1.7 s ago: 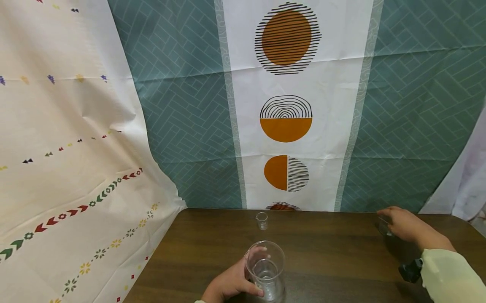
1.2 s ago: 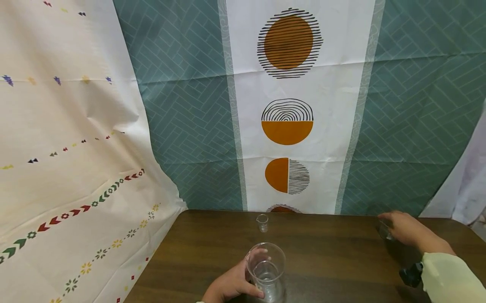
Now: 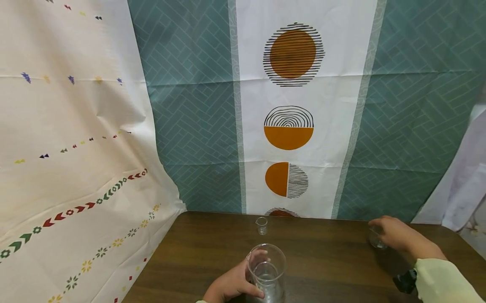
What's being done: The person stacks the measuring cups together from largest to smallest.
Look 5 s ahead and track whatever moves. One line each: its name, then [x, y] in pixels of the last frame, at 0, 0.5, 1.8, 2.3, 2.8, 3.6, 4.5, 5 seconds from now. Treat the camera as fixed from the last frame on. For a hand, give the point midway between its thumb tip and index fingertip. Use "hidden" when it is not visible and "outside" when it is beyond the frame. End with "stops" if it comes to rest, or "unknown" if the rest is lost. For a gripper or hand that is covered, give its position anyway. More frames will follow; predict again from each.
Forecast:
medium clear measuring cup: [377, 237] [375, 239] [359, 242] [354, 244] [349, 244] [339, 245] [323, 248] [314, 249]
right hand: [372, 231] [369, 232] [353, 237] [347, 240] [342, 241] [331, 241] [316, 243] [306, 242]

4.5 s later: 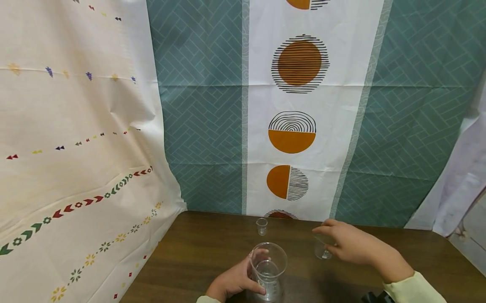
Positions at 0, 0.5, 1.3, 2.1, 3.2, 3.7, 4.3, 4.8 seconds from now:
medium clear measuring cup: [323, 247] [315, 247] [299, 248] [289, 248] [273, 257] [270, 261] [268, 265] [267, 267]
right hand: [316, 242] [308, 241] [294, 241] [282, 242] [267, 251] [264, 256] [260, 260] [259, 263]

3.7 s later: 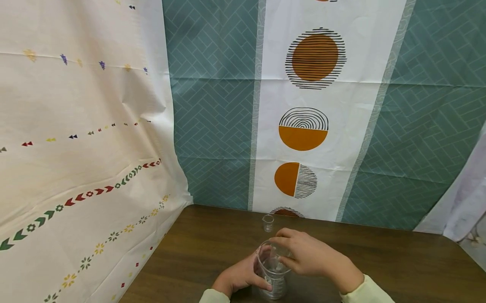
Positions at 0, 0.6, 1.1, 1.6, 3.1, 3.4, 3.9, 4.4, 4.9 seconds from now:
medium clear measuring cup: [279, 258] [276, 261] [275, 264] [275, 266] [273, 271] stops
right hand: [272, 252] [268, 256] [266, 259] [266, 262] [265, 267] stops

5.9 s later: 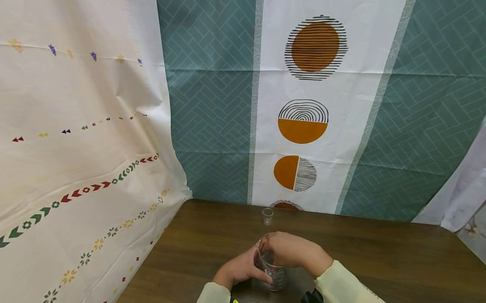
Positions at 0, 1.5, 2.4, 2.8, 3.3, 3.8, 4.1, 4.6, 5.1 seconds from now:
right hand: [264, 262] [265, 261] [270, 250] [268, 247] [269, 232] [271, 225] [271, 222] [271, 218] [271, 217]

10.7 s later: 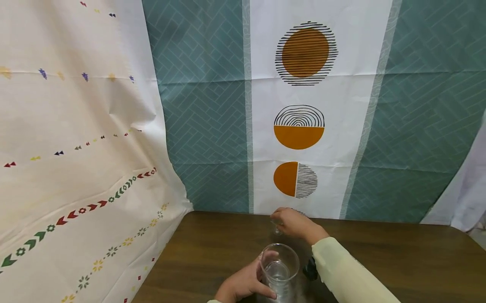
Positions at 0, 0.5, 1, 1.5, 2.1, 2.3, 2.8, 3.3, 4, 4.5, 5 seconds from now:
small clear measuring cup: [277, 226] [276, 228] [276, 229] [278, 227] [280, 227] [279, 228] [278, 237] [276, 250] [274, 262] [274, 266] [273, 268]
right hand: [272, 223] [271, 225] [271, 227] [273, 226] [274, 226] [273, 228] [272, 235] [270, 248] [269, 264] [269, 270] [269, 274]

